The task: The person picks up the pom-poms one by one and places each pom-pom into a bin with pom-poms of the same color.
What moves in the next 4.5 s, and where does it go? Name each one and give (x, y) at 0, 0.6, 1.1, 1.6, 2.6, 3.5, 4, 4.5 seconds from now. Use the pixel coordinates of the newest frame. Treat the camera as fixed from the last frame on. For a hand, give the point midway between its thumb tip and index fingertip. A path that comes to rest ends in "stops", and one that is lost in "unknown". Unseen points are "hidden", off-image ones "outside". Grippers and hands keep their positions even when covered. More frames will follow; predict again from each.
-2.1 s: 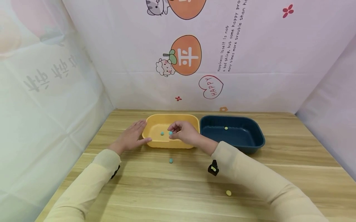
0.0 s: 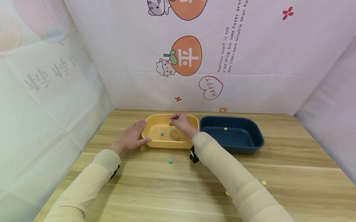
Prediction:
right hand: (173, 122) (173, 120) (173, 121) (172, 130) (171, 152) (171, 162) stops

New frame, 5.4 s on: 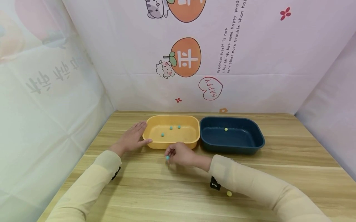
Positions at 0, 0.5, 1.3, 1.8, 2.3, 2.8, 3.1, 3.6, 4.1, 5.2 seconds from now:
teal pom-pom: (167, 158) (168, 146) (173, 126) (174, 123) (173, 122) (173, 123) (177, 128) stops
right hand: (171, 159) (171, 147) (176, 126) (177, 123) (175, 123) (176, 124) (177, 123) (178, 122) (184, 121) (223, 124)

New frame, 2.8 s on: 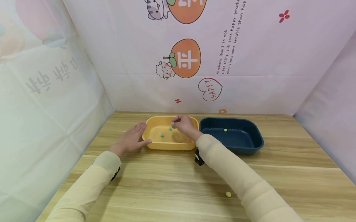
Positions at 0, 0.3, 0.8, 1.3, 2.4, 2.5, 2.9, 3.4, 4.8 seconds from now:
right hand: (176, 124) (177, 124) (178, 123) (184, 122) (222, 125) (227, 125) (244, 127) (256, 133) (261, 141)

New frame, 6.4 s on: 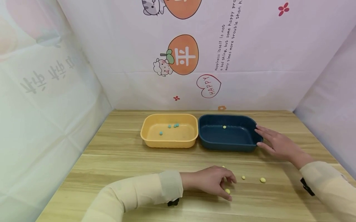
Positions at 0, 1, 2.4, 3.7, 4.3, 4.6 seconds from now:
large yellow pom-pom: (228, 191) (228, 191) (227, 183) (223, 146) (222, 129) (222, 126)
left hand: (237, 191) (234, 192) (233, 185) (228, 146) (227, 129) (227, 126)

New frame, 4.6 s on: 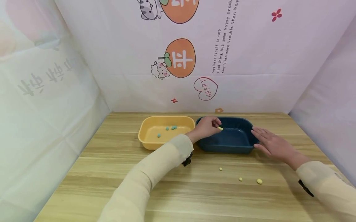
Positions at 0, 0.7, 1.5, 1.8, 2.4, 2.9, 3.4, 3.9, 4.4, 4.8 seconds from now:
left hand: (224, 128) (222, 126) (220, 125) (222, 124) (225, 131) (230, 149) (232, 167) (229, 170) (226, 170) (226, 170)

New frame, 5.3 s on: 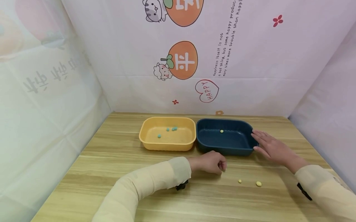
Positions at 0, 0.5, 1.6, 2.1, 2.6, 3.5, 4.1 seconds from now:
left hand: (225, 171) (229, 167) (229, 140) (227, 130) (225, 128) (222, 126) (222, 127)

